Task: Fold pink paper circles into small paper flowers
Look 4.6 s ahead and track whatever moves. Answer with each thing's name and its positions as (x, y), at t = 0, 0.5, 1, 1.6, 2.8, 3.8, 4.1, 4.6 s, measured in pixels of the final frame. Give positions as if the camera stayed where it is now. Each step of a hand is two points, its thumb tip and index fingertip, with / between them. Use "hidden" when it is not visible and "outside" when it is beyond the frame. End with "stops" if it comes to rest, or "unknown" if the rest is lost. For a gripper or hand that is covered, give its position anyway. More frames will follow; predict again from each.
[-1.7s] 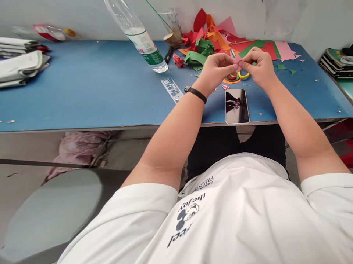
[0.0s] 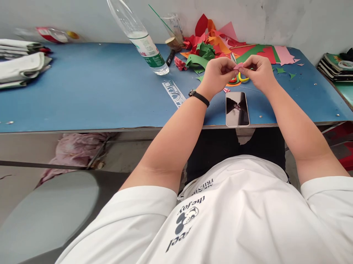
left hand: (243, 74)/(234, 71) (240, 74)/(233, 76) (244, 68)/(232, 69) (241, 74)/(235, 62) (240, 72)/(233, 72) (240, 73)/(238, 73) (241, 75)/(231, 75) (239, 78)/(236, 75)
right hand: (231, 70)/(243, 71) (235, 72)/(241, 72) (231, 70)/(243, 68) (236, 74)/(239, 71) (240, 70)/(237, 75) (237, 70)/(237, 68) (238, 69)/(239, 71) (238, 62)/(242, 69)

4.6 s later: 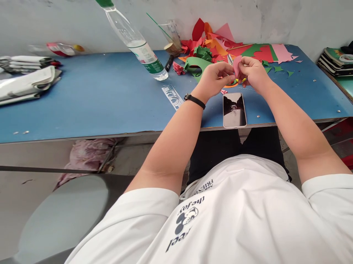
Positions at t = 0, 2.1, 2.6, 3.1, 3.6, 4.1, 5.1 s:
pink paper circle: (237, 66) (211, 56) (220, 64) (228, 69) (231, 74) (229, 76) (230, 81)
thin metal wire: hidden hidden (245, 89) (241, 77) (236, 70) hidden hidden
left hand: (236, 78)/(232, 76) (217, 51)/(208, 54) (230, 66)/(222, 68) (234, 76)/(226, 73) (235, 68)/(229, 76) (237, 70)/(226, 74) (240, 73)/(229, 80)

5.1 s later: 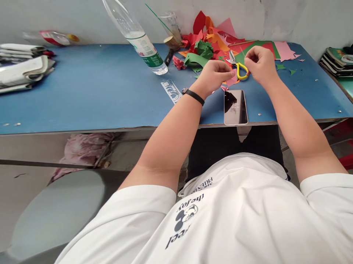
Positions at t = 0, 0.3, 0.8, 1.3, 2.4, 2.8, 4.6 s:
left hand: (242, 70)/(231, 77) (244, 65)/(231, 71) (249, 71)/(234, 75) (241, 68)/(232, 73) (242, 66)/(233, 70) (244, 63)/(234, 71) (247, 68)/(232, 73)
right hand: (247, 64)/(246, 63) (232, 71)/(238, 70) (236, 75)/(236, 72) (237, 64)/(243, 62) (233, 68)/(237, 66) (222, 69)/(237, 65) (239, 75)/(238, 75)

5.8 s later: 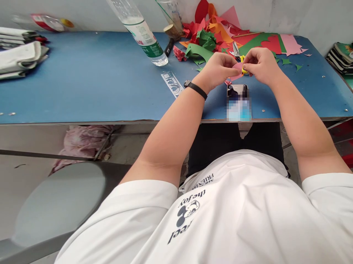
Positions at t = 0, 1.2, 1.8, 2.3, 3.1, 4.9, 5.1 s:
pink paper circle: (237, 71) (231, 68) (233, 72) (235, 73) (233, 80) (234, 75) (234, 75)
smartphone: (239, 102) (239, 102) (239, 102) (239, 102) (239, 102) (227, 102) (227, 102)
left hand: (247, 72)/(236, 71) (237, 65)/(229, 67) (246, 68)/(233, 69) (237, 65)/(235, 69) (241, 69)/(234, 76) (237, 63)/(232, 70) (237, 61)/(232, 71)
right hand: (248, 69)/(245, 67) (251, 70)/(248, 64) (242, 64)/(246, 61) (234, 67)/(243, 66) (244, 104)/(239, 86) (240, 105)/(233, 89) (240, 104)/(233, 90)

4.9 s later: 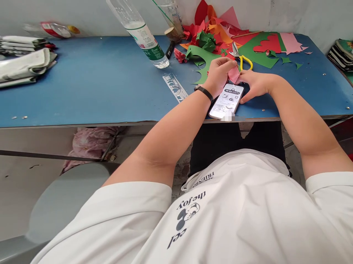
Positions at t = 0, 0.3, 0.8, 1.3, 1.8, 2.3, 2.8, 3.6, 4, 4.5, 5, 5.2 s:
pink paper circle: (234, 74) (234, 74) (233, 73) (232, 71) (235, 66) (237, 65) (238, 64) (235, 65) (234, 66) (235, 72) (235, 66) (235, 66)
left hand: (237, 62)/(231, 70) (237, 61)/(232, 70) (235, 60)/(231, 68) (235, 57)/(231, 68) (235, 54)/(236, 62) (240, 56)/(236, 61) (247, 65)/(236, 63) (243, 72)/(233, 67) (242, 73)/(233, 71) (240, 80)/(231, 74) (244, 66)/(234, 69) (245, 67)/(233, 68)

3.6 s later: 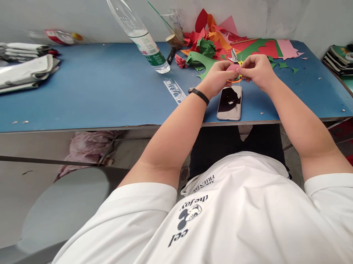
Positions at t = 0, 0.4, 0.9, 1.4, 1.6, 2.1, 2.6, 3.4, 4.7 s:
left hand: (241, 77)/(232, 73) (241, 78)/(232, 77) (239, 84)/(230, 79) (243, 71)/(233, 75) (243, 72)/(232, 74) (243, 78)/(234, 76) (241, 76)/(234, 74) (244, 76)/(237, 76) (245, 75)/(236, 76)
right hand: (229, 72)/(242, 70) (234, 72)/(239, 70) (228, 79)/(239, 75) (235, 70)/(242, 68) (231, 70)/(241, 68) (231, 70)/(241, 64) (230, 71)/(239, 64) (239, 69)/(239, 64) (238, 69)/(238, 70)

